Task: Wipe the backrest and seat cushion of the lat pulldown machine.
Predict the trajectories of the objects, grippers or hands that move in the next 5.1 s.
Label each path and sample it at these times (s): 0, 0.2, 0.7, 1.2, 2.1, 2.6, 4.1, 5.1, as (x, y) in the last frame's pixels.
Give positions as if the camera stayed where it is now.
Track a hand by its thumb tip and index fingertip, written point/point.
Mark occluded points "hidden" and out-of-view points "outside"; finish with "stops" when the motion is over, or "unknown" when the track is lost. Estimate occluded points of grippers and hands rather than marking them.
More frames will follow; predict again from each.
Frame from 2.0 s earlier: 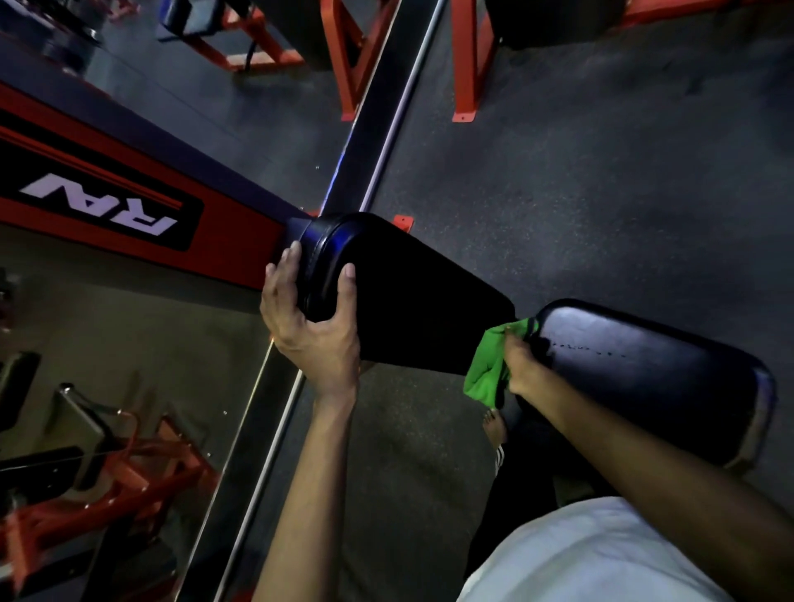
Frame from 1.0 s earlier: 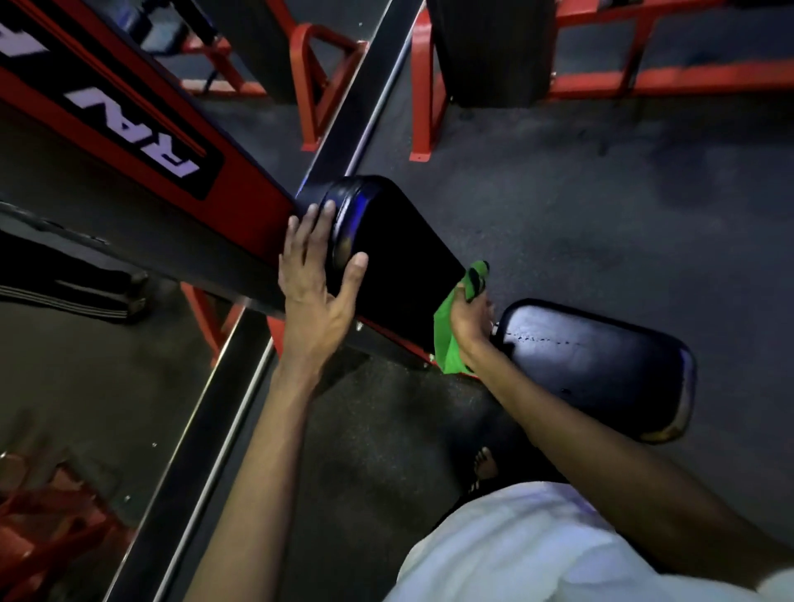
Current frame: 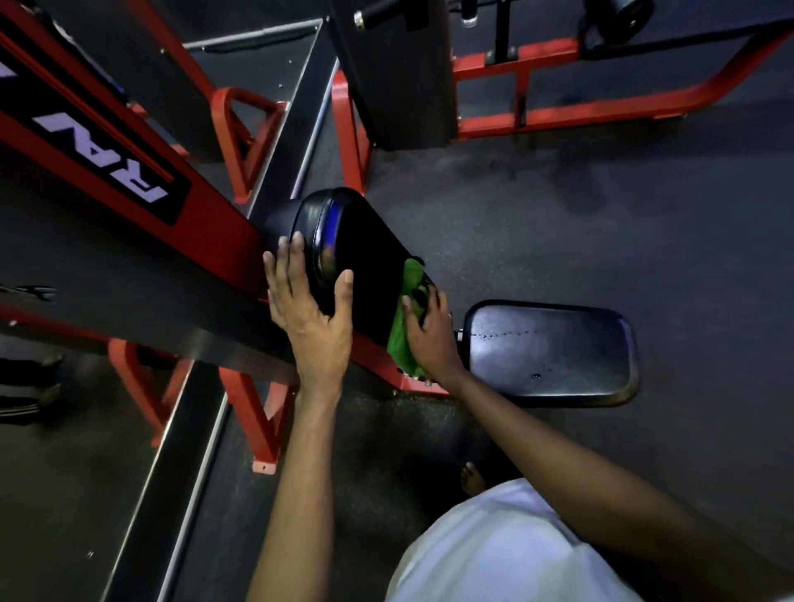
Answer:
green cleaning cloth: (408, 315) (432, 344) (435, 336) (480, 326) (543, 328) (509, 331) (497, 324) (516, 320)
left hand: (349, 275)/(292, 243) (364, 285)/(288, 264) (376, 284)/(298, 285) (388, 290)/(311, 305) (543, 386)/(531, 400) (538, 378)/(524, 408) (537, 382)/(536, 414) (535, 378)/(533, 409)
right hand: (407, 300)/(422, 291) (431, 315)/(449, 313) (434, 305)/(451, 305) (469, 314)/(472, 300) (561, 342)/(526, 333) (526, 345)/(497, 338) (503, 331)/(474, 334) (528, 326)/(497, 336)

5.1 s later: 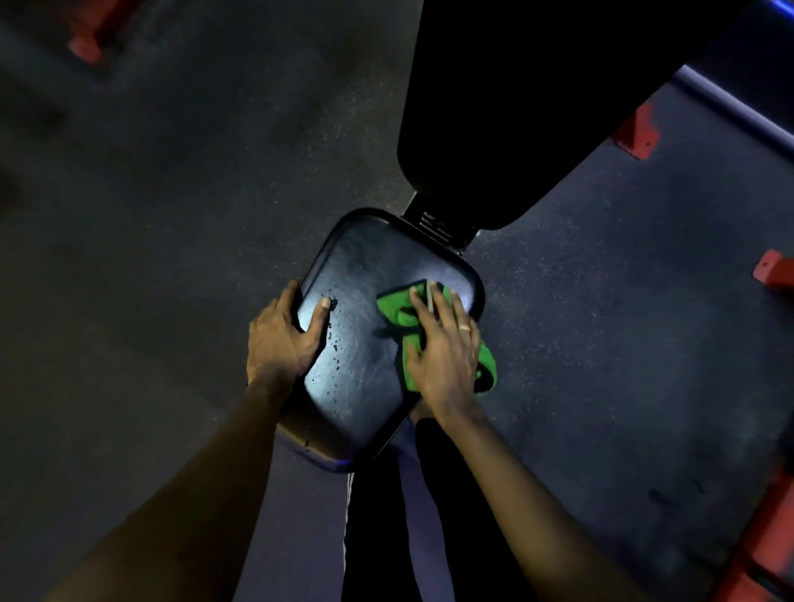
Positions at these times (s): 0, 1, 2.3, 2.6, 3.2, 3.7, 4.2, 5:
green cleaning cloth: (426, 333) (367, 270) (345, 268) (385, 283) (399, 371) (410, 373) (402, 356) (364, 323)
left hand: (326, 299)/(298, 279) (289, 341)/(269, 326) (285, 344)/(270, 328) (285, 343)/(270, 327) (287, 343)/(271, 325) (287, 344)/(272, 328) (284, 345)/(271, 329) (262, 339)/(272, 331)
right hand: (408, 344)/(416, 290) (346, 279)/(349, 233) (329, 289)/(314, 256) (361, 303)/(362, 253) (393, 375)/(412, 333) (404, 356)/(444, 335) (383, 361)/(410, 316) (348, 333)/(341, 283)

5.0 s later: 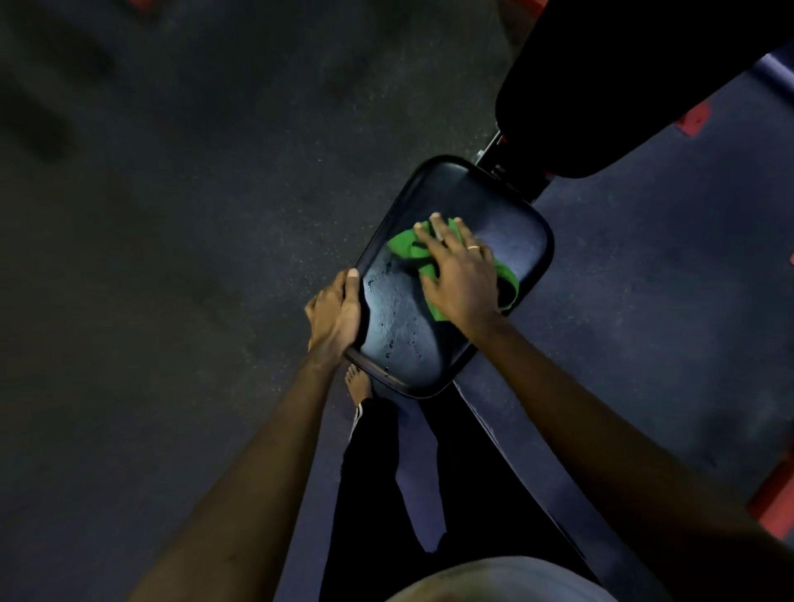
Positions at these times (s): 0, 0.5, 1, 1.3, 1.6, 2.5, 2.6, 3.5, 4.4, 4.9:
green cleaning cloth: (443, 264) (410, 275) (377, 306) (372, 307) (366, 322) (400, 362) (406, 366) (430, 323) (438, 336) (424, 375)
left hand: (350, 273)/(352, 270) (391, 200)/(396, 204) (408, 217)/(422, 167) (407, 220)/(420, 169) (407, 218)/(421, 168) (396, 243)/(404, 191) (392, 241)/(400, 192) (410, 185)/(423, 161) (426, 228)/(413, 178) (436, 221)/(409, 179)
right hand: (427, 274)/(424, 226) (382, 293)/(387, 244) (346, 313)/(363, 267) (334, 319)/(348, 276) (331, 322)/(355, 281) (386, 350)/(436, 349) (392, 348)/(443, 358) (405, 295)/(452, 274) (426, 323)/(464, 308) (425, 363)/(466, 364)

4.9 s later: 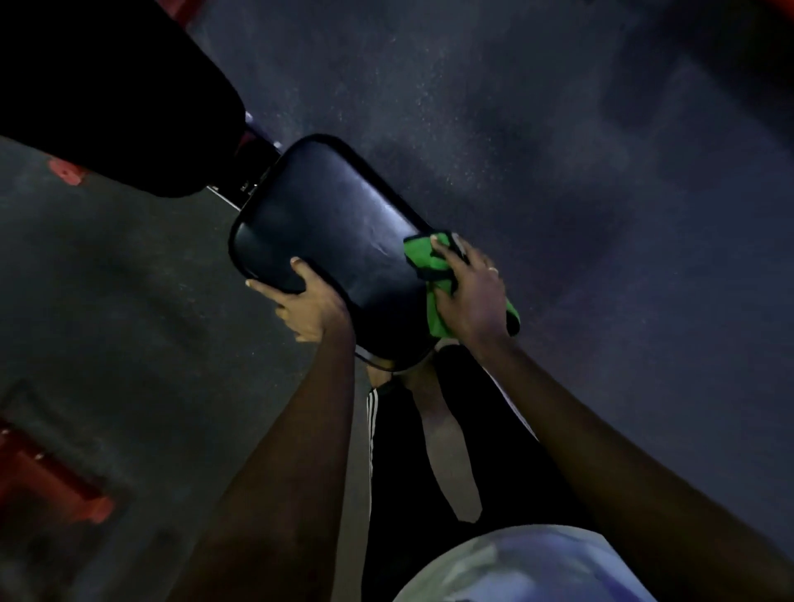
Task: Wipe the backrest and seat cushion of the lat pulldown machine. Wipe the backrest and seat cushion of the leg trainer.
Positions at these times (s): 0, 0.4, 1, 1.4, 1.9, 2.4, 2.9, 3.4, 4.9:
green cleaning cloth: (447, 279) (445, 267) (457, 314) (466, 306) (401, 320) outside outside outside outside
left hand: (289, 260)/(249, 284) (290, 259)/(251, 284) (279, 285)/(259, 284) (279, 355)/(257, 344) (240, 547)/(194, 538) outside outside unknown
right hand: (434, 277)/(438, 235) (427, 269)/(448, 235) (448, 313)/(458, 273) (425, 298)/(432, 254) (347, 354)/(339, 304) outside unknown

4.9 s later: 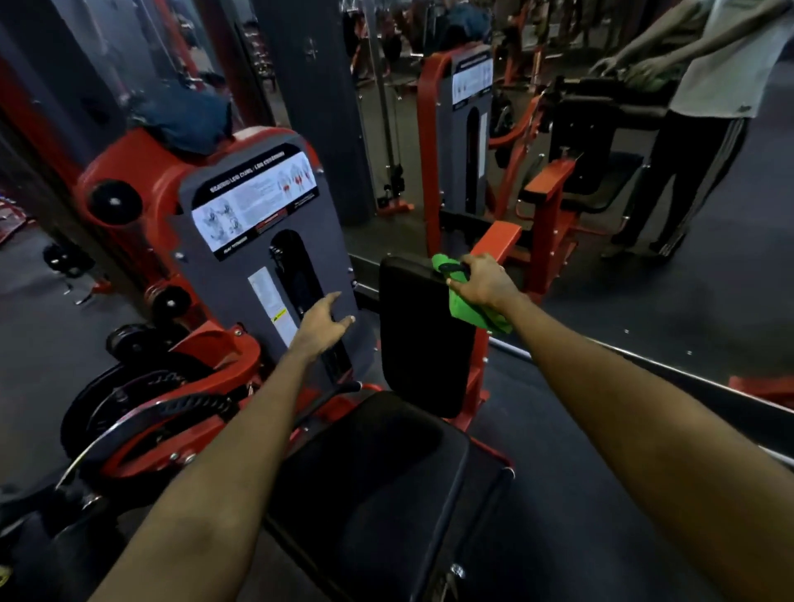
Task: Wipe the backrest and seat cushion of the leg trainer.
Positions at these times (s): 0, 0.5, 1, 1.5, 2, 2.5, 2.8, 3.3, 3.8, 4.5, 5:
green cleaning cloth: (469, 295) (447, 278) (445, 274) (443, 274) (440, 270) (436, 272) (421, 270) (410, 266) (409, 267) (454, 283) (462, 290)
left hand: (353, 321)/(339, 295) (386, 285)/(371, 264) (394, 260)/(394, 254) (391, 261)/(391, 254) (389, 263)/(389, 254) (393, 279)/(385, 274) (396, 298)/(383, 286) (398, 302)/(380, 296) (405, 323)/(385, 318) (406, 306)/(388, 295) (421, 284)/(419, 256)
right hand: (448, 285)/(460, 274) (427, 275)/(434, 261) (420, 271)/(428, 256) (421, 279)/(424, 259) (422, 274)/(422, 257) (415, 276)/(416, 255) (403, 279)/(405, 252) (401, 279)/(395, 250) (398, 277)/(385, 254) (454, 301)/(450, 268) (457, 306)/(473, 281)

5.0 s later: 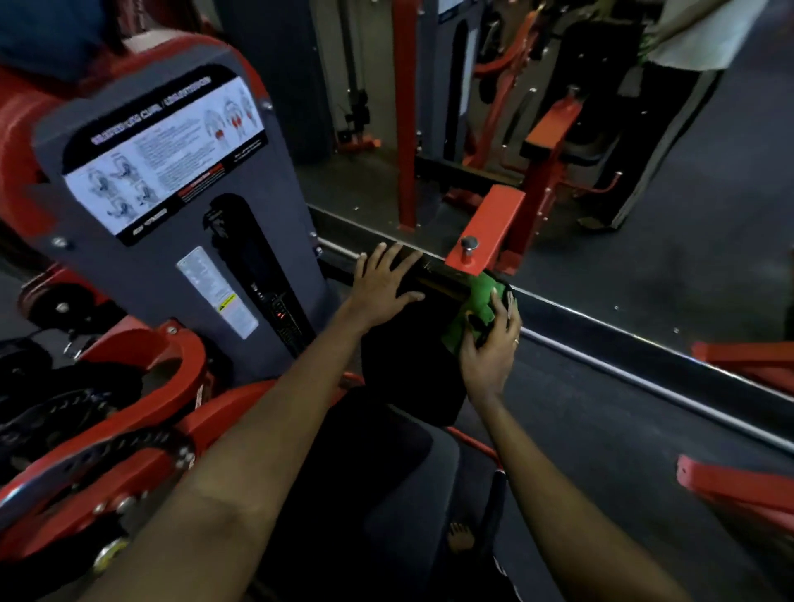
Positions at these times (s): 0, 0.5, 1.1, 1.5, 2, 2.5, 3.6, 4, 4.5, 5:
green cleaning cloth: (479, 308) (469, 346) (465, 357) (451, 341) (447, 365) (443, 397) (428, 400) (451, 320) (439, 331) (413, 406)
left hand: (421, 293)/(416, 252) (419, 293)/(413, 253) (425, 292)/(420, 253) (423, 293)/(425, 256) (425, 292)/(424, 255) (427, 293)/(430, 255) (425, 294)/(432, 257) (410, 280)/(440, 254) (413, 282)/(438, 256) (417, 283)/(432, 254)
right hand: (471, 328)/(493, 295) (472, 339)/(500, 334) (472, 351)/(488, 349) (470, 340)/(492, 341) (463, 359)/(477, 360) (467, 391)/(462, 398) (454, 412)/(442, 403) (443, 320)/(474, 337) (431, 331)/(454, 356) (433, 413)/(430, 411)

